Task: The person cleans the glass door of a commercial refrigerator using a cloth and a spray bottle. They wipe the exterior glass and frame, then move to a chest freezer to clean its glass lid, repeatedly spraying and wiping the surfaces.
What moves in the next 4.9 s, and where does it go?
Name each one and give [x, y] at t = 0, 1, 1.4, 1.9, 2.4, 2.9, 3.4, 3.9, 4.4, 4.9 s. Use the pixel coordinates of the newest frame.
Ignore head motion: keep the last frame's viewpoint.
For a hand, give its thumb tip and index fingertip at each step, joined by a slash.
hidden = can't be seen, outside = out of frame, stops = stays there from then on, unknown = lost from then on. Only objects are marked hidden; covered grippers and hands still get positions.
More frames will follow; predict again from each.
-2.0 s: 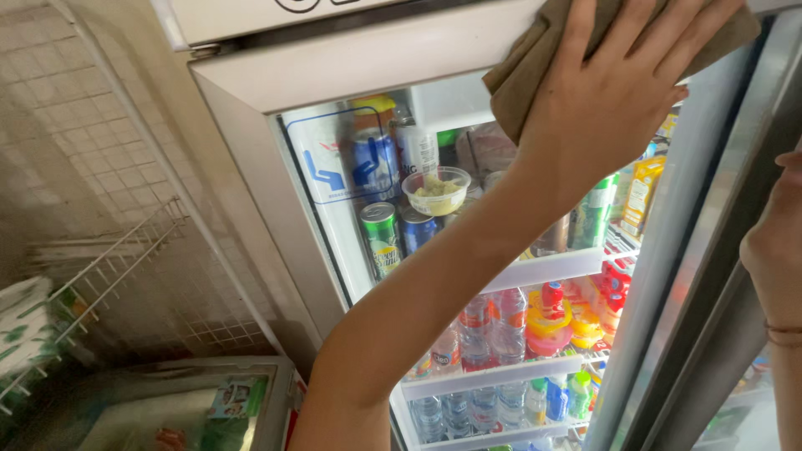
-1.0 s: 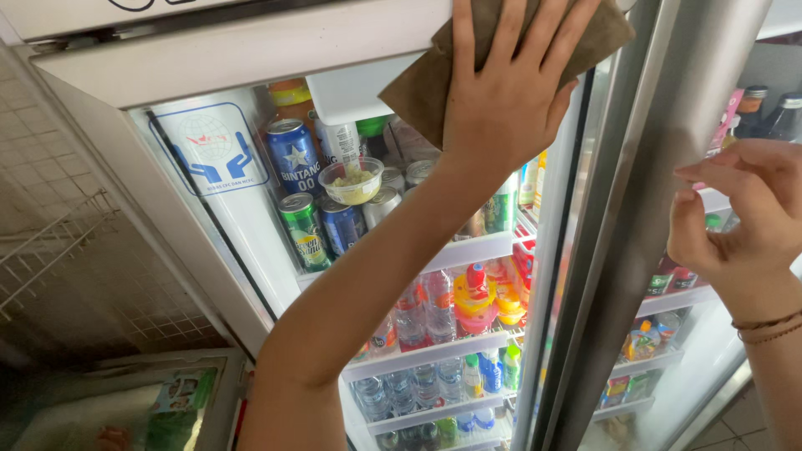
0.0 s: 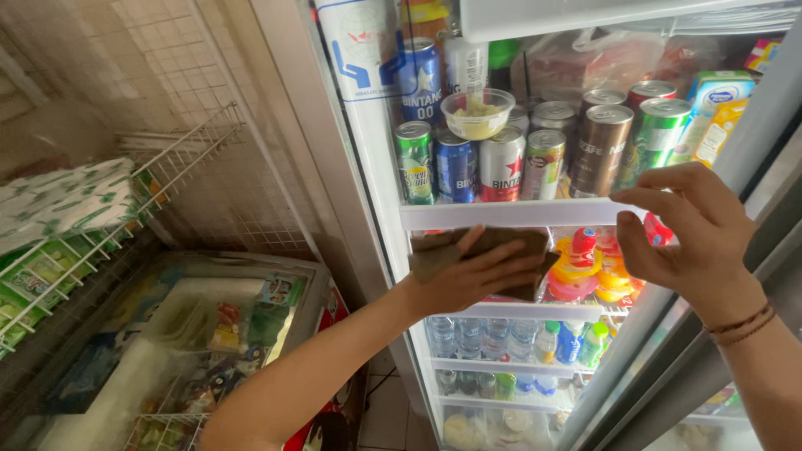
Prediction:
brown folded cloth: [482, 261] [418, 334] [424, 191] [473, 333] [544, 323] [578, 190] [599, 322] [660, 264] [597, 285] [512, 370]
left hand: [506, 276]/[549, 258] [432, 332]/[453, 323] [454, 221]/[454, 192] [491, 337]/[519, 325] [560, 324]/[595, 310] [651, 221]/[688, 190] [620, 324]/[657, 312] [684, 284]/[716, 261] [608, 302]/[638, 285] [527, 370]/[552, 360]
right hand: [628, 207]/[624, 195] [511, 303]/[503, 296] [586, 347]/[582, 343] [598, 372]/[594, 365] [611, 377]/[608, 368] [655, 354]/[653, 348] [722, 349]/[725, 344] [729, 362]/[732, 356] [691, 383]/[690, 378] [616, 400]/[615, 392]

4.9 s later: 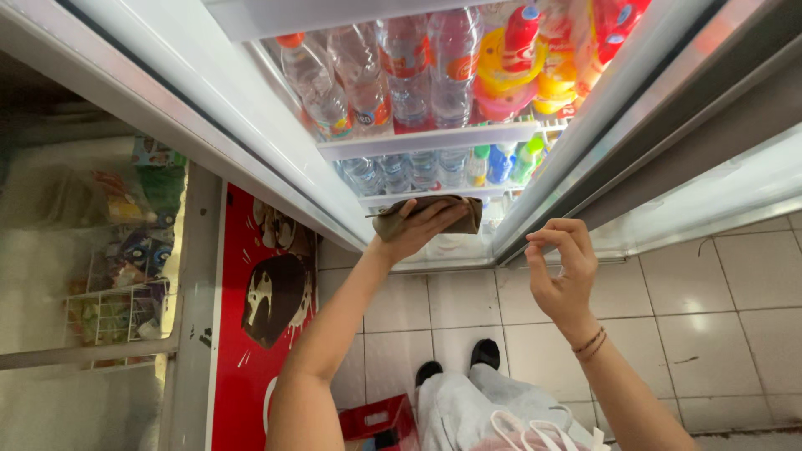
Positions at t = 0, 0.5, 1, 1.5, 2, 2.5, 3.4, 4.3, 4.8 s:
brown folded cloth: [429, 217] [316, 165] [309, 202] [348, 228] [393, 251] [376, 216] [423, 188] [458, 212] [450, 209]
left hand: [446, 214]/[473, 201] [349, 174]/[351, 158] [328, 214]/[334, 200] [373, 233]/[366, 216] [410, 251]/[403, 245] [401, 220]/[395, 213] [448, 200]/[454, 192] [472, 223]/[490, 221] [471, 218]/[485, 215]
right hand: [533, 245]/[533, 238] [462, 251]/[455, 247] [411, 269]/[403, 263] [414, 260]/[409, 256] [450, 255]/[456, 250] [475, 232]/[504, 214] [473, 239]/[510, 214] [481, 245]/[503, 226] [520, 244]/[559, 228]

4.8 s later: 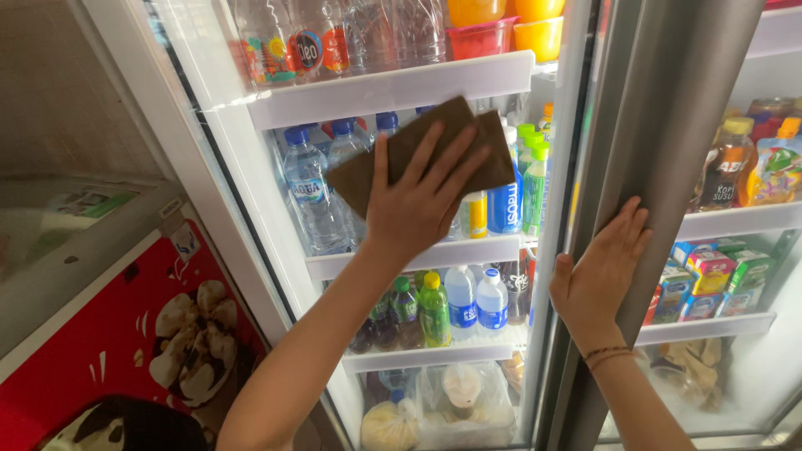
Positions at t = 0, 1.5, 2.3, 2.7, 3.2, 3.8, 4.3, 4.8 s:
brown folded cloth: [422, 160] [508, 367] [400, 338] [427, 406] [396, 410] [359, 427] [380, 444] [442, 443]
left hand: [462, 194]/[483, 156] [515, 388]/[537, 375] [467, 359]/[482, 349] [434, 414]/[451, 405] [413, 409]/[424, 392] [379, 443]/[377, 415] [390, 445]/[403, 431] [446, 445]/[468, 434]
right hand: [563, 249]/[626, 208] [546, 413]/[568, 363] [489, 436]/[500, 399] [463, 417]/[471, 384] [428, 414]/[435, 384] outside/[424, 434] outside outside/[492, 445]

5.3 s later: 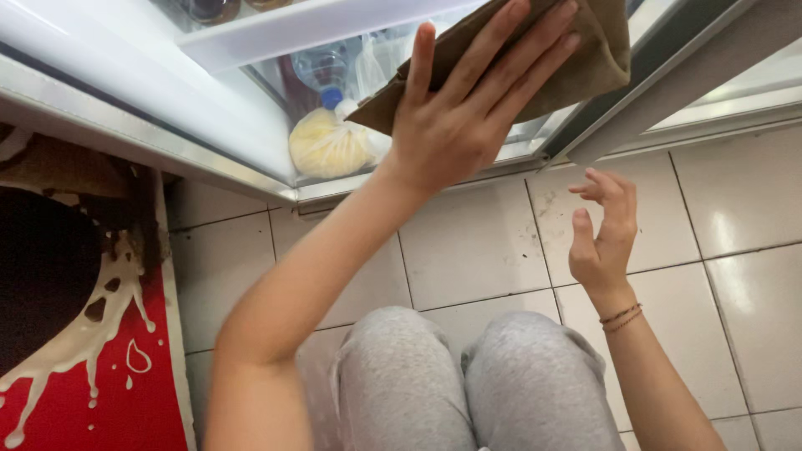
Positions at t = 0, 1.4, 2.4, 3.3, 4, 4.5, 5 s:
brown folded cloth: [508, 65] [277, 265] hidden hidden hidden hidden hidden
left hand: [485, 103]/[530, 73] [254, 284]/[246, 259] unknown
right hand: [580, 206]/[586, 173] [369, 248]/[342, 213] unknown

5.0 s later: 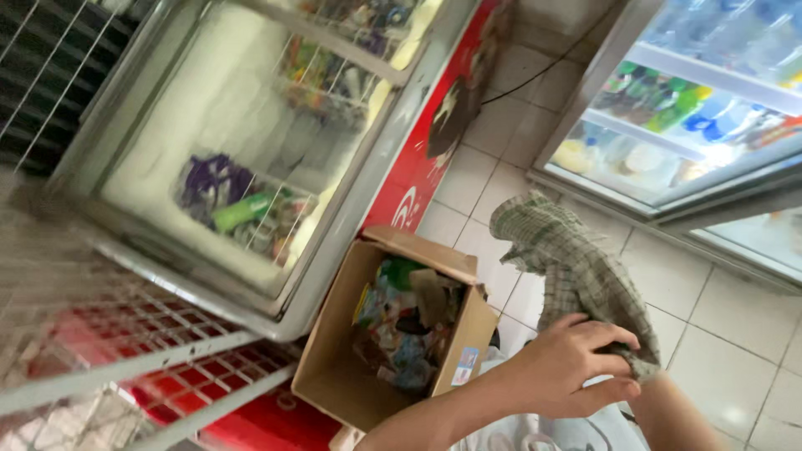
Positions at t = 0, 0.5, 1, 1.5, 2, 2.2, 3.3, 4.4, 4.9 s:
green plaid cloth: [576, 278] outside outside outside outside hidden hidden hidden hidden
left hand: [628, 387]/[617, 380] outside/[796, 262] outside outside unknown
right hand: [602, 284]/[582, 256] outside/[792, 270] outside outside outside unknown

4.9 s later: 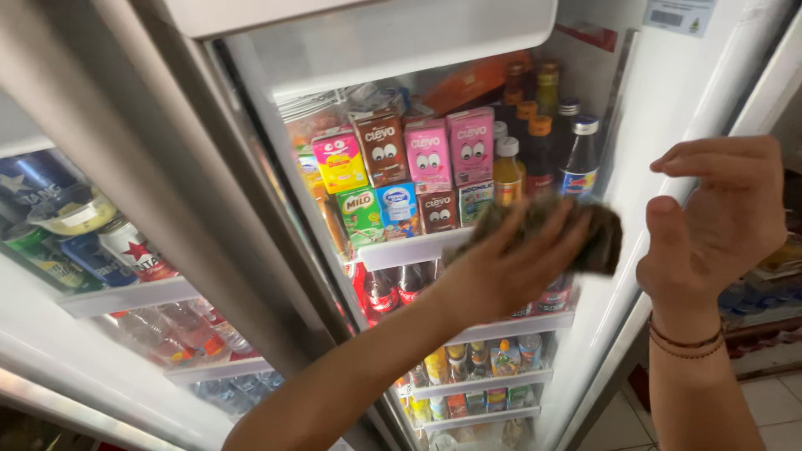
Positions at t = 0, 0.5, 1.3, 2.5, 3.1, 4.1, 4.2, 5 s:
green plaid cloth: [545, 238] [633, 108] [644, 316] [449, 275] [378, 270] [474, 398] [491, 381] [544, 385]
left hand: [556, 259]/[577, 221] [620, 179]/[634, 127] [663, 334]/[689, 308] [464, 299]/[469, 278] [405, 294]/[406, 274] [481, 404]/[510, 388] [497, 388]/[526, 371] [554, 397]/[572, 382]
right hand: [658, 194]/[674, 172] [763, 198]/[769, 178] outside [581, 321]/[589, 314] [533, 369]/[535, 364] [604, 369]/[603, 361] [617, 374]/[615, 364] [680, 380]/[673, 371]

